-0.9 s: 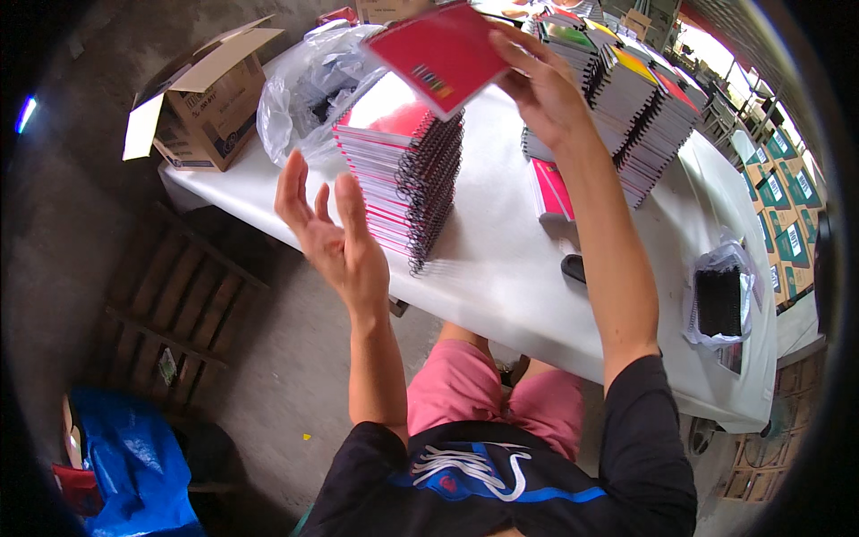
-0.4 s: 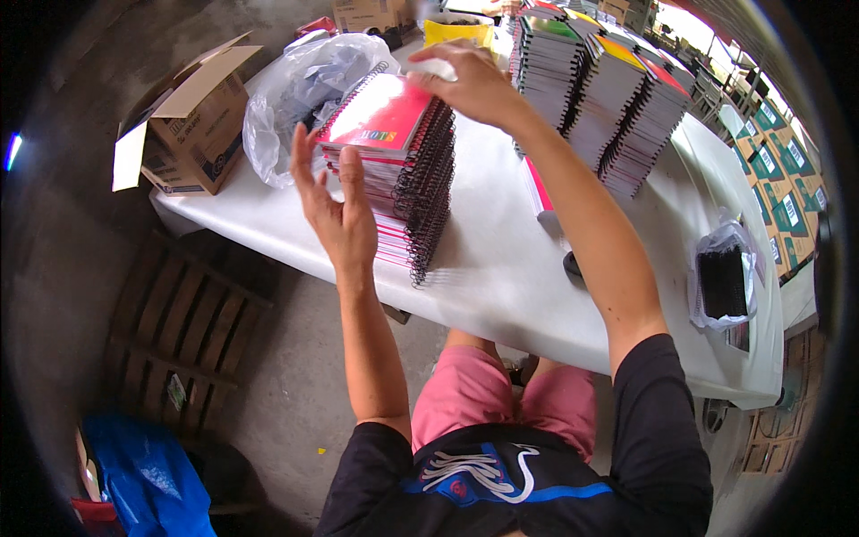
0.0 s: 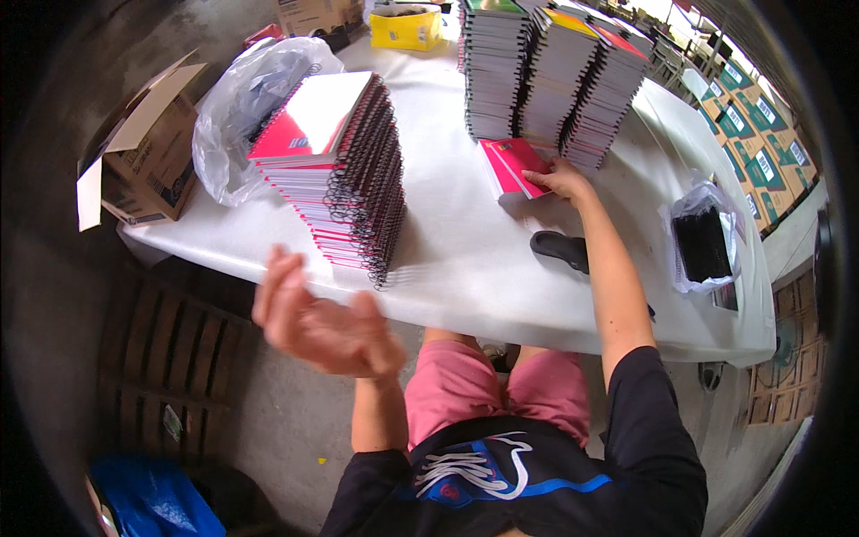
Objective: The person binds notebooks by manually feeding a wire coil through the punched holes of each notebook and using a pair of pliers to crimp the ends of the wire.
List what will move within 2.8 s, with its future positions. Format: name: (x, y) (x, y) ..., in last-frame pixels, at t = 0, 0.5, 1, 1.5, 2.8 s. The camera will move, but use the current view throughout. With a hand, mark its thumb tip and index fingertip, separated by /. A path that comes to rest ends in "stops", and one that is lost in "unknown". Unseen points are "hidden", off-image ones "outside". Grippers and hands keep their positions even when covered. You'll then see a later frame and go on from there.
red unbound punched notebook: (519, 166) (506, 275) (520, 291) (507, 284) (523, 275)
black wire coil: hidden hidden hidden (600, 271) (579, 283)
left hand: (357, 285)/(300, 265) (555, 284)/(559, 244) (564, 298)/(540, 284) (553, 291)/(531, 278) (552, 288)/(530, 265)
right hand: (521, 176)/(540, 164) (544, 297)/(543, 255) (673, 245)/(679, 228) (607, 280)/(596, 264) (579, 288)/(567, 274)

